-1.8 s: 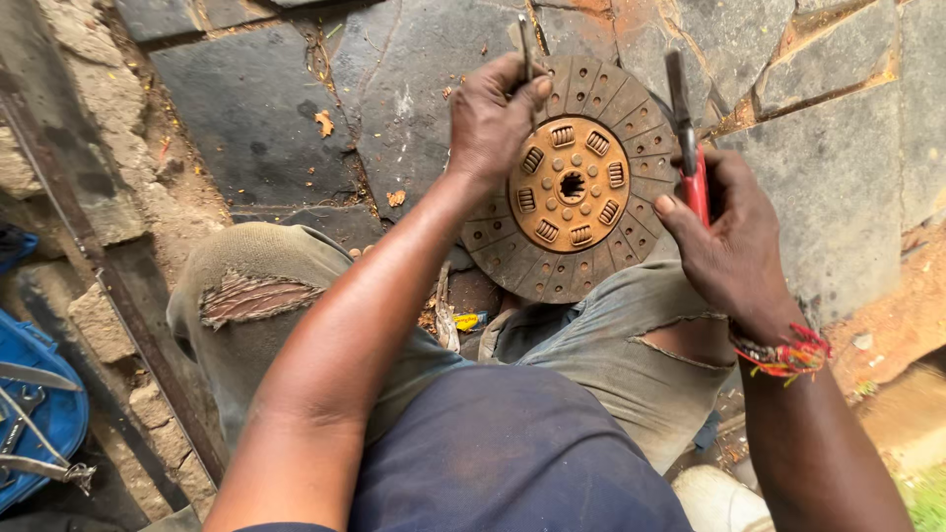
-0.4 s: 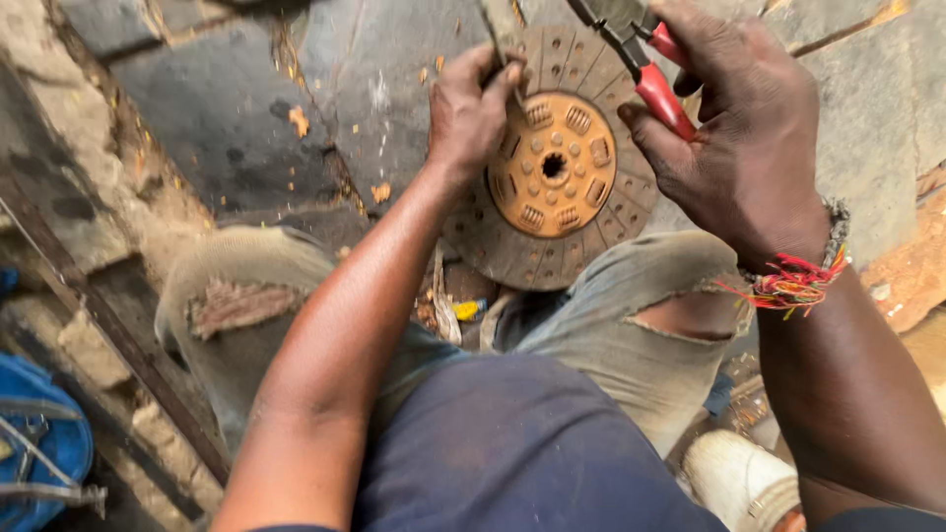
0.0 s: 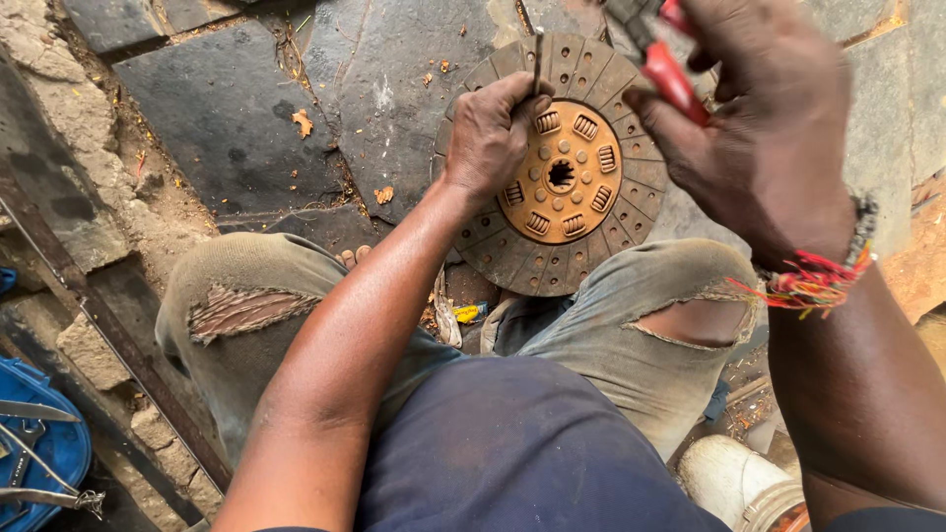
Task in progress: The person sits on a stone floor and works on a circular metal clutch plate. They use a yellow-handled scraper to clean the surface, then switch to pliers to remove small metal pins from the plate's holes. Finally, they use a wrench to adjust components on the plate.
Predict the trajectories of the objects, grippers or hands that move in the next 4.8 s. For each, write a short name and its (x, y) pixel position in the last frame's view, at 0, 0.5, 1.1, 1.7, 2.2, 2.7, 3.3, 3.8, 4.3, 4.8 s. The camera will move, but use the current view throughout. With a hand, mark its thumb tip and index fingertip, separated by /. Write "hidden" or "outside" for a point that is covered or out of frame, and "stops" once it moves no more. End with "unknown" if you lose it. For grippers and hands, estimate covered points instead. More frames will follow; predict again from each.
red-handled pliers: (655, 41) (639, 40) (728, 57) (616, 121) (783, 104) (740, 103) (774, 103) (699, 107) (697, 123) (635, 125)
thin metal punch: (537, 71) (546, 75) (555, 108) (566, 107) (576, 99) (561, 73) (557, 91) (524, 57) (526, 105) (531, 110)
left hand: (543, 92)/(550, 97) (543, 92)/(548, 100) (547, 117)/(554, 109) (560, 113)/(570, 110) (567, 114)/(570, 112) (555, 96)/(562, 99) (556, 98)/(562, 104) (528, 79)/(533, 86) (531, 123)/(533, 129) (528, 138)/(537, 123)
right hand: (663, 95)/(682, 7) (644, 91)/(655, 17) (684, 104)/(768, 0) (631, 183)/(652, 108) (731, 152)/(826, 89) (692, 147)/(739, 107) (720, 145)/(817, 73) (681, 161)/(726, 101) (663, 181)/(733, 102) (623, 171)/(660, 123)

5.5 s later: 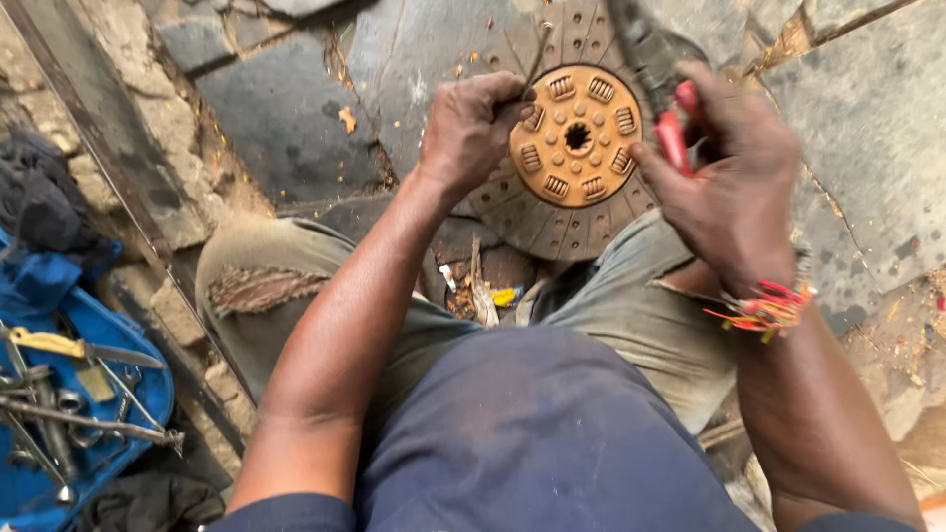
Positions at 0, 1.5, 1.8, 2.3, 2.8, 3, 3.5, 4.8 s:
red-handled pliers: (659, 92) (667, 95) (760, 107) (907, 99) (604, 283) (580, 251) (581, 303) (828, 241)
thin metal punch: (534, 71) (543, 143) (571, 102) (599, 132) (557, 224) (563, 222) (565, 227) (629, 131)
left hand: (521, 104)/(526, 108) (543, 162)/(551, 150) (572, 131)/(577, 123) (599, 144)/(599, 140) (568, 246)/(586, 193) (576, 258)/(589, 192) (562, 213)/(591, 193) (626, 148)/(623, 143)
right hand: (638, 149)/(682, 80) (653, 158)/(679, 107) (699, 167)/(740, 103) (811, 138)/(892, 75) (617, 298)/(626, 255) (612, 267)/(604, 245) (607, 308)/(610, 277) (783, 256)/(797, 229)

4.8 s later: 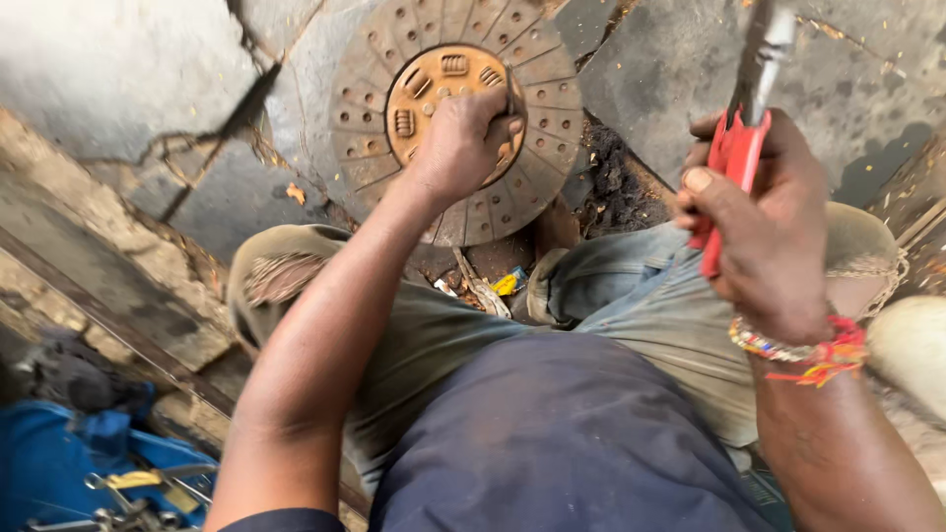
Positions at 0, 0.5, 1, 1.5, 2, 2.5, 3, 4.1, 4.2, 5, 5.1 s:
red-handled pliers: (743, 130) (707, 182) (650, 255) (655, 332) (630, 304) (602, 235) (621, 229) (748, 165) (606, 133) (746, 177) (590, 134)
thin metal punch: (511, 100) (568, 233) (527, 195) (527, 191) (524, 194) (516, 190) (526, 196) (560, 100) (556, 92) (547, 110) (547, 102)
left hand: (517, 117)/(513, 114) (551, 256)/(588, 220) (522, 217)/(543, 180) (530, 224)/(546, 181) (529, 232)/(543, 184) (525, 219)/(539, 184) (532, 230)/(548, 188) (537, 94)/(534, 112) (528, 92)/(527, 112) (511, 99)/(519, 124) (511, 93)/(518, 117)
right hand: (693, 171)/(705, 129) (657, 231)/(682, 206) (620, 255)/(654, 251) (617, 290)/(657, 283) (586, 285)/(636, 263) (600, 247)/(632, 230) (597, 242)/(634, 230) (662, 141)/(688, 139) (591, 171)/(626, 165) (643, 159)/(692, 135) (584, 173)/(615, 160)

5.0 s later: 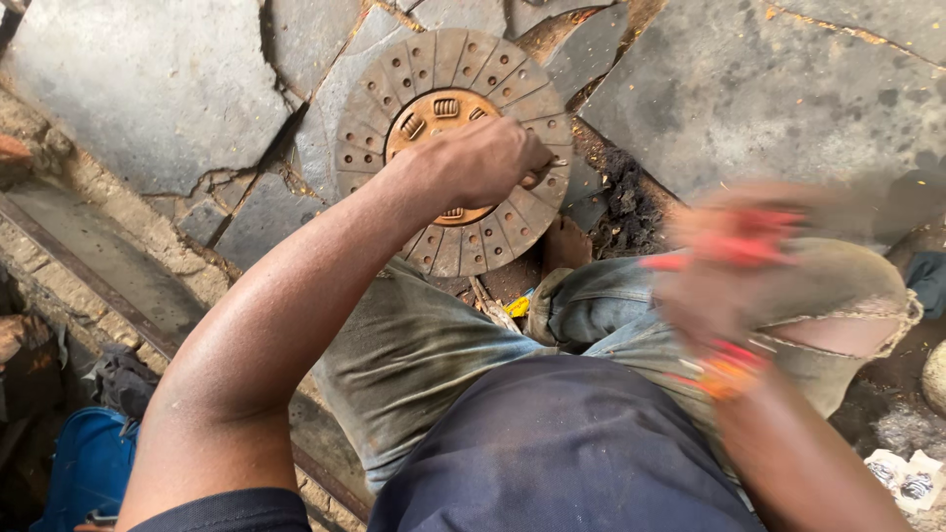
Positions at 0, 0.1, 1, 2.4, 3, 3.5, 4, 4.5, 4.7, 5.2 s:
red-handled pliers: (739, 229) (592, 183) (664, 201) (862, 176) (669, 157) (836, 106) (648, 129) (551, 156) (639, 130) (912, 152)
thin metal punch: (547, 163) (546, 156) (539, 148) (527, 134) (526, 138) (528, 138) (518, 119) (506, 147) (517, 131) (522, 148)
left hand: (510, 156)/(523, 176) (509, 151)/(521, 170) (515, 157)/(520, 166) (527, 150)/(509, 154) (531, 147)/(514, 142) (535, 152)/(523, 151) (518, 143)/(519, 139) (517, 155)/(520, 150) (514, 157)/(515, 153) (521, 159)/(533, 153)
right hand: (631, 212)/(682, 187) (586, 221)/(619, 207) (609, 191)/(633, 175) (772, 168)/(817, 151) (636, 201)/(683, 191) (728, 156)/(803, 132) (624, 174)/(670, 164) (580, 185)/(605, 161) (608, 187)/(651, 170) (780, 143)/(850, 125)

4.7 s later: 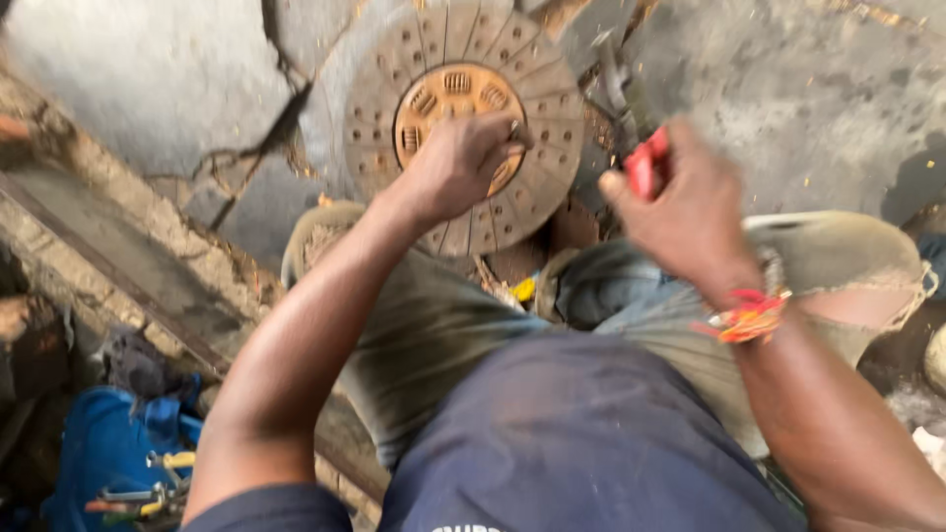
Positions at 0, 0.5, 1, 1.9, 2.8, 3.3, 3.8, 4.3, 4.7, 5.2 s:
round clutch plate with rusty hub: (461, 132) (461, 132) (461, 132) (461, 132) (454, 143) (437, 151) stops
red-handled pliers: (633, 130) (890, 143) (906, 255) (844, 206) (585, 143) (596, 140) (817, 109) (654, 128) (609, 141) (601, 149)
thin metal punch: (514, 133) (519, 149) (521, 148) (500, 148) (557, 221) (494, 140) (521, 151) (509, 154) (449, 92) (496, 151)
left hand: (512, 158)/(512, 154) (518, 159)/(530, 153) (519, 165)/(529, 158) (508, 160)/(508, 156) (516, 207)/(545, 189) (498, 157)/(506, 144) (515, 165)/(519, 158) (510, 165)/(517, 155) (466, 128)/(480, 119) (499, 167)/(507, 157)
right hand: (604, 185)/(645, 168) (768, 138)/(832, 120) (772, 162)/(836, 139) (614, 196)/(649, 159) (560, 188)/(583, 178) (564, 187)/(587, 177) (601, 173)/(644, 150) (620, 183)/(657, 165) (589, 198)/(623, 183) (582, 208)/(609, 184)

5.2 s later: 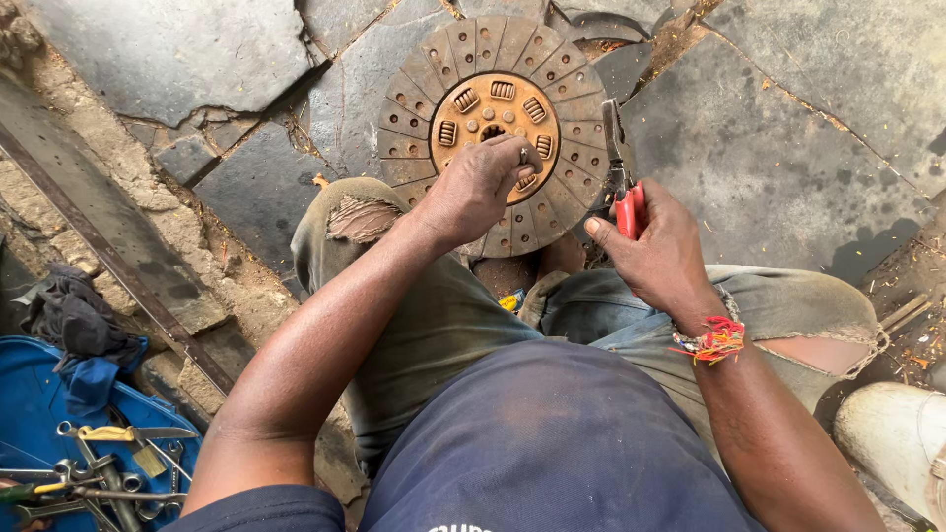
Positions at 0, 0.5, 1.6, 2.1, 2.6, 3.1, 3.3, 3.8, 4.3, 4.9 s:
red-handled pliers: (619, 177) (885, 191) (614, 189) (612, 185) (624, 176) (588, 157) (680, 155) (607, 181) (611, 183) (616, 191)
thin metal punch: (523, 157) (535, 166) (522, 139) (529, 146) (535, 151) (544, 137) (536, 141) (505, 171) (581, 260) (532, 101)
left hand: (523, 173)/(533, 165) (528, 179)/(530, 174) (532, 178)/(546, 163) (525, 156)/(536, 151) (533, 166)/(534, 161) (531, 168)/(538, 164) (532, 160)/(531, 160) (509, 150)/(523, 152) (577, 263)/(600, 230) (545, 109)/(545, 99)
right hand: (592, 228)/(619, 212) (676, 197)/(738, 183) (586, 233)/(617, 226) (584, 229)/(610, 209) (598, 222)/(635, 214) (583, 207)/(614, 188) (635, 210)/(674, 204) (576, 218)/(612, 208) (577, 218)/(604, 210) (583, 219)/(612, 218)

